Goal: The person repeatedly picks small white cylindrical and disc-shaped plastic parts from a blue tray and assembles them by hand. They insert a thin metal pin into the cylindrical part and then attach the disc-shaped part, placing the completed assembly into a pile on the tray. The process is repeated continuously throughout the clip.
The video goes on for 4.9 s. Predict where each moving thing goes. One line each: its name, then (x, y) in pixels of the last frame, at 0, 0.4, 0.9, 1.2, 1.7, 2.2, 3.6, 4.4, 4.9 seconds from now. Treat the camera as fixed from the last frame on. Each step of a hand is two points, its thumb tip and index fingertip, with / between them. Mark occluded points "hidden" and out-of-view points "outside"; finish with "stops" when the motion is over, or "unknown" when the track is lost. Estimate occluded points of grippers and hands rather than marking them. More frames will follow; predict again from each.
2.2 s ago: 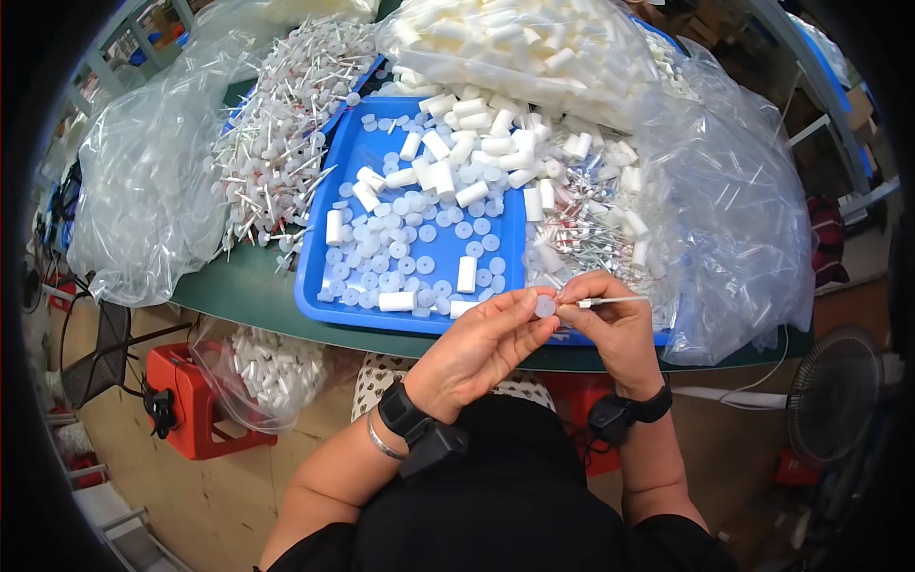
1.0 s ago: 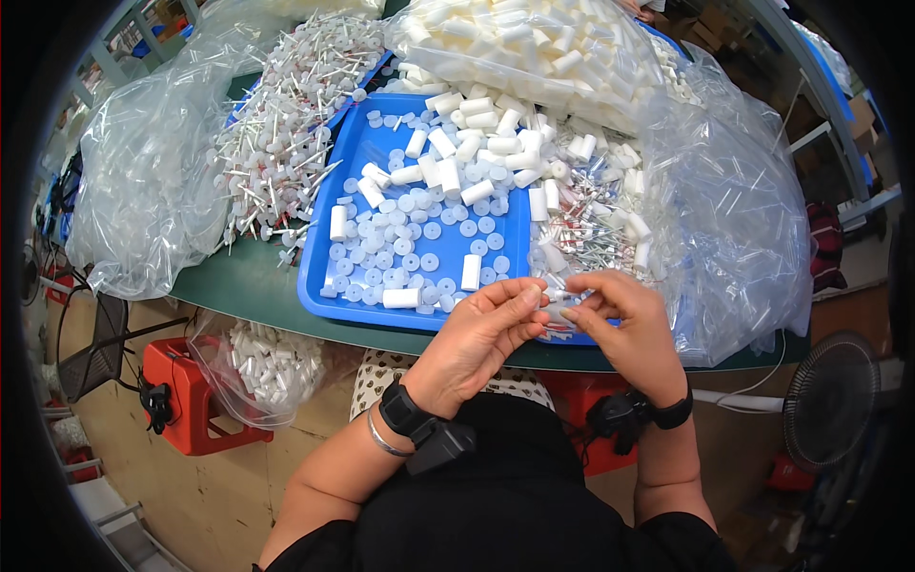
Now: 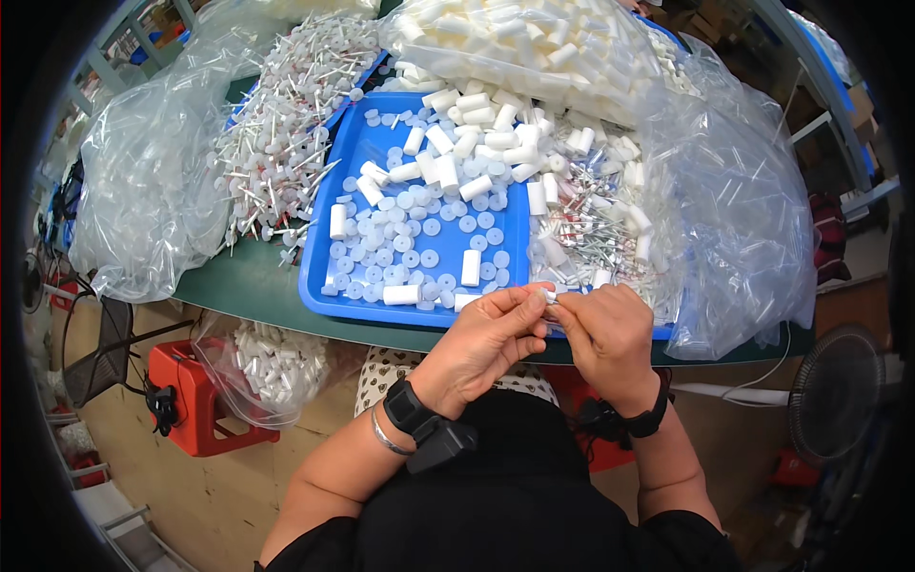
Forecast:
translucent plastic disc: (548, 297) (511, 274) (517, 275) (518, 274) (530, 283) (542, 292) hidden hidden hidden
thin pin with white stem: (555, 299) (537, 289) (544, 290) (546, 286) (546, 286) (555, 298) hidden hidden hidden
thin pin with white stem: hidden hidden hidden hidden hidden hidden (623, 262) (591, 284) (572, 306)
left hand: (533, 296)/(553, 294) (494, 268)/(512, 270) (505, 270)/(523, 268) (506, 268)/(523, 266) unknown
right hand: (558, 311)/(564, 304) (620, 288)/(623, 280) (601, 302)/(605, 305) (592, 295)/(596, 291) (584, 307)/(586, 297) (565, 305)/(560, 302) (622, 260)/(615, 256) (586, 284)/(579, 284) (558, 311)/(560, 305)

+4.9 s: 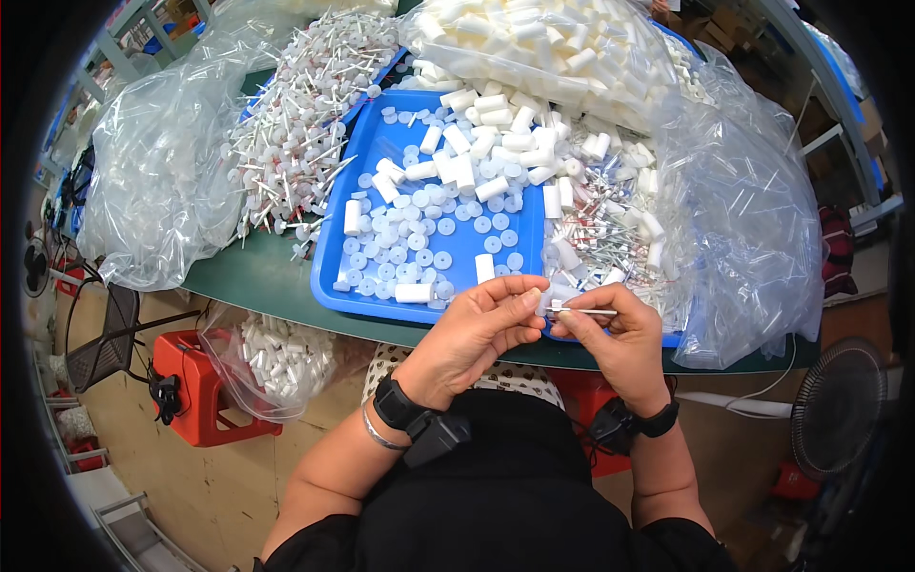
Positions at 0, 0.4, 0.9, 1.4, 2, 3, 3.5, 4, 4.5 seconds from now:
translucent plastic disc: (543, 302) (544, 299) (518, 284) (529, 288) (525, 281) hidden hidden hidden hidden
thin pin with white stem: (583, 310) (555, 301) (541, 306) (553, 306) (554, 296) hidden hidden hidden hidden
translucent plastic disc: hidden hidden hidden hidden hidden hidden hidden (531, 275) (549, 293)
thin pin with white stem: hidden hidden hidden hidden hidden hidden (610, 257) (573, 290) (563, 297)
left hand: (530, 290)/(545, 287) (529, 297)/(550, 295) (502, 274)/(525, 278) (516, 281)/(534, 278) (515, 279)/(530, 271) (477, 256)/(476, 234) (492, 258)/(492, 243) (518, 273)/(532, 263) (534, 292)/(544, 284)
right hand: (570, 315)/(571, 308) (560, 314)/(563, 303) (613, 293)/(613, 284) (614, 308)/(616, 309) (589, 317)/(592, 304) (600, 262)/(599, 261) (613, 265)/(616, 254) (591, 301)/(591, 294) (581, 309)/(581, 301)

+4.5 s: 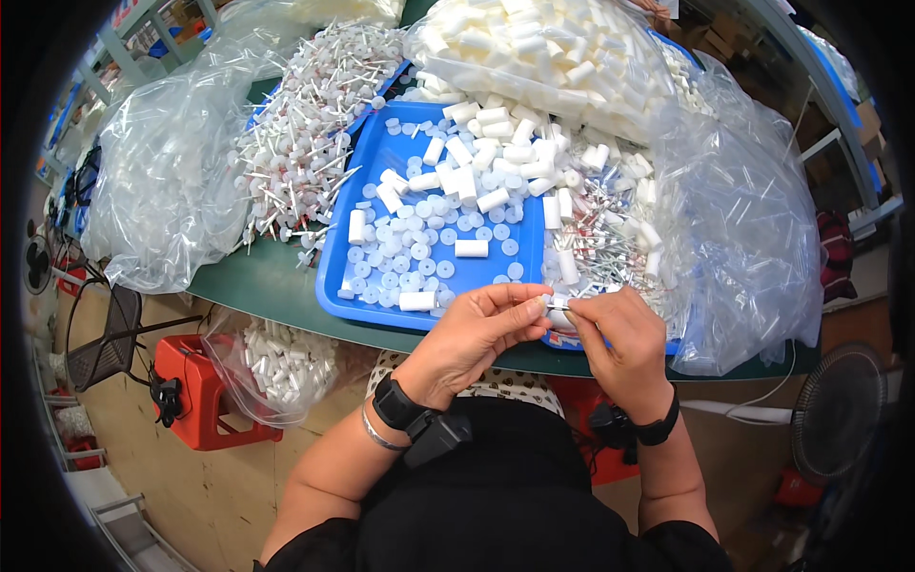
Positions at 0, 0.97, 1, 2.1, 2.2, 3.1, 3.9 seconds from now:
translucent plastic disc: (549, 302) (521, 283) (522, 283) (531, 293) (546, 304) hidden hidden
thin pin with white stem: (562, 306) (544, 302) (545, 303) (558, 305) (562, 311) hidden hidden
left hand: (534, 301)/(544, 293) (506, 277)/(523, 277) (507, 279)/(524, 278) (523, 294)/(537, 279) (535, 305)/(546, 288) (486, 287)/(491, 265) (518, 282)/(547, 291)
right hand: (580, 317)/(579, 309) (611, 324)/(616, 321) (609, 325)/(615, 324) (586, 315)/(586, 306) (577, 320)/(572, 312) (612, 273)/(611, 263) (603, 292)/(599, 279)

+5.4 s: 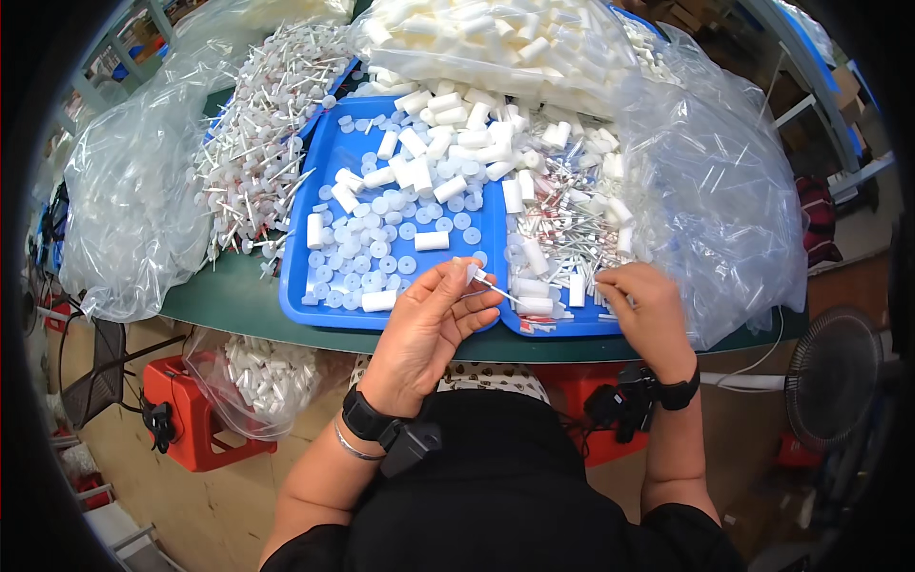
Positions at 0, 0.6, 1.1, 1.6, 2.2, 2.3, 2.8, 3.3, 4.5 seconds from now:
translucent plastic disc: (473, 270) (485, 278) (493, 277) (325, 167) hidden hidden hidden hidden hidden
thin pin with white stem: (496, 287) (514, 289) (522, 287) (340, 173) hidden hidden hidden hidden hidden
thin pin with white stem: hidden hidden hidden hidden hidden hidden (543, 293) (538, 316) (515, 301)
left hand: (457, 264)/(480, 265) (473, 271)/(493, 265) (480, 275)/(497, 265) (306, 183)/(332, 169) (477, 275)/(483, 253) (477, 272)/(481, 251) (481, 276)/(498, 269) (482, 285)/(498, 275) (471, 271)/(494, 277)
right hand: (606, 284)/(606, 279) (569, 281)/(570, 278) (554, 298)/(556, 290) (570, 250)/(569, 237) (598, 263)/(600, 262) (604, 261)/(609, 261) (554, 307)/(552, 299) (550, 321)/(551, 319) (575, 268)/(574, 263)

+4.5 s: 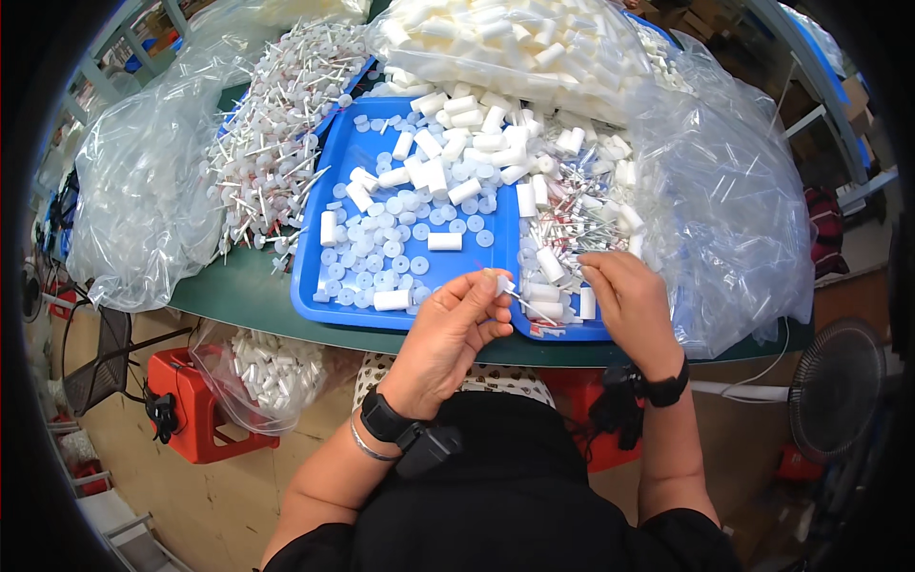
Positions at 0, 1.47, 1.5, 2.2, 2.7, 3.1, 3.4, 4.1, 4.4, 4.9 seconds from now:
translucent plastic disc: (502, 283) (497, 278) (497, 278) (489, 277) (505, 289) (515, 293) (354, 189) hidden hidden hidden
thin pin with white stem: (528, 305) (527, 287) (527, 287) (519, 286) (528, 294) (528, 296) (372, 197) hidden hidden hidden
thin pin with white stem: hidden hidden hidden hidden hidden hidden hidden hidden (605, 262) (536, 288)
left hand: (485, 273)/(507, 280) (485, 271)/(503, 272) (486, 272)/(503, 272) (476, 272)/(494, 272) (496, 286)/(514, 280) (505, 300)/(517, 281) (337, 193)/(367, 183) (423, 251)/(433, 234) (420, 248)/(423, 241) (452, 252)/(471, 247)
right hand: (587, 274)/(586, 269) (572, 306)/(573, 295) (571, 306)/(573, 295) (568, 301)/(568, 292) (556, 303)/(556, 295) (539, 295)/(526, 319) (580, 242)/(575, 228) (611, 259)/(610, 249) (613, 271)/(614, 262) (548, 304)/(554, 295)

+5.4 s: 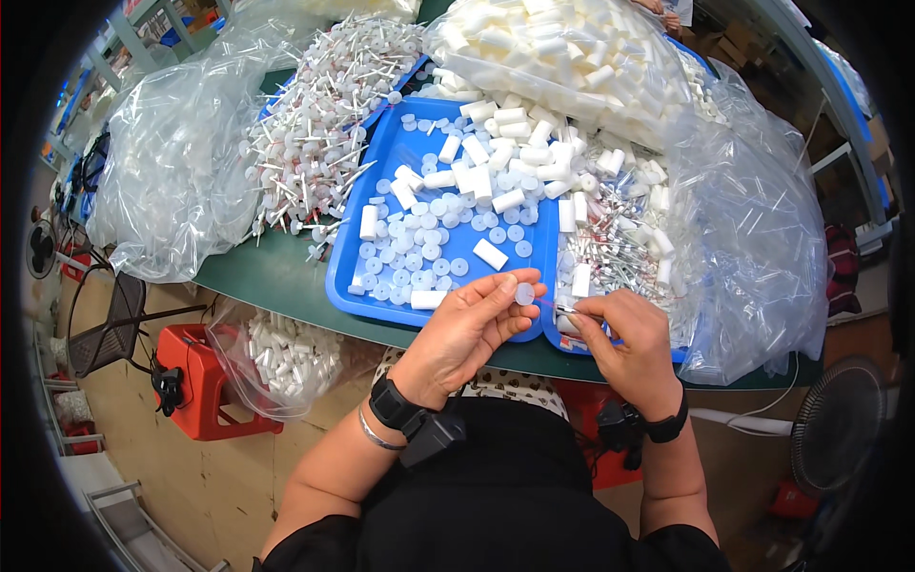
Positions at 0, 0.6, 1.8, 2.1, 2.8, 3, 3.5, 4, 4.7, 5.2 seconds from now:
translucent plastic disc: (525, 293) (553, 306) (548, 296) (558, 305) (576, 325) (560, 317) hidden hidden hidden hidden
thin pin with white stem: (568, 310) (562, 311) (575, 309) (585, 319) (586, 331) (570, 328) hidden hidden hidden hidden
left hand: (512, 279)/(534, 274) (539, 306)/(561, 302) (539, 287)/(555, 288) (551, 298)/(565, 296) (567, 325)/(578, 310) (549, 314)/(563, 302) (470, 247)/(468, 224) (477, 264)/(478, 252) (519, 290)/(543, 297) (526, 298)/(544, 293)
right hand: (579, 320)/(588, 315) (572, 326)/(570, 314) (641, 326)/(644, 320) (615, 337)/(619, 329) (595, 336)/(581, 338) (579, 336)/(573, 325) (628, 288)/(633, 284) (643, 298)/(648, 288) (589, 334)/(593, 325) (595, 335)/(599, 330)

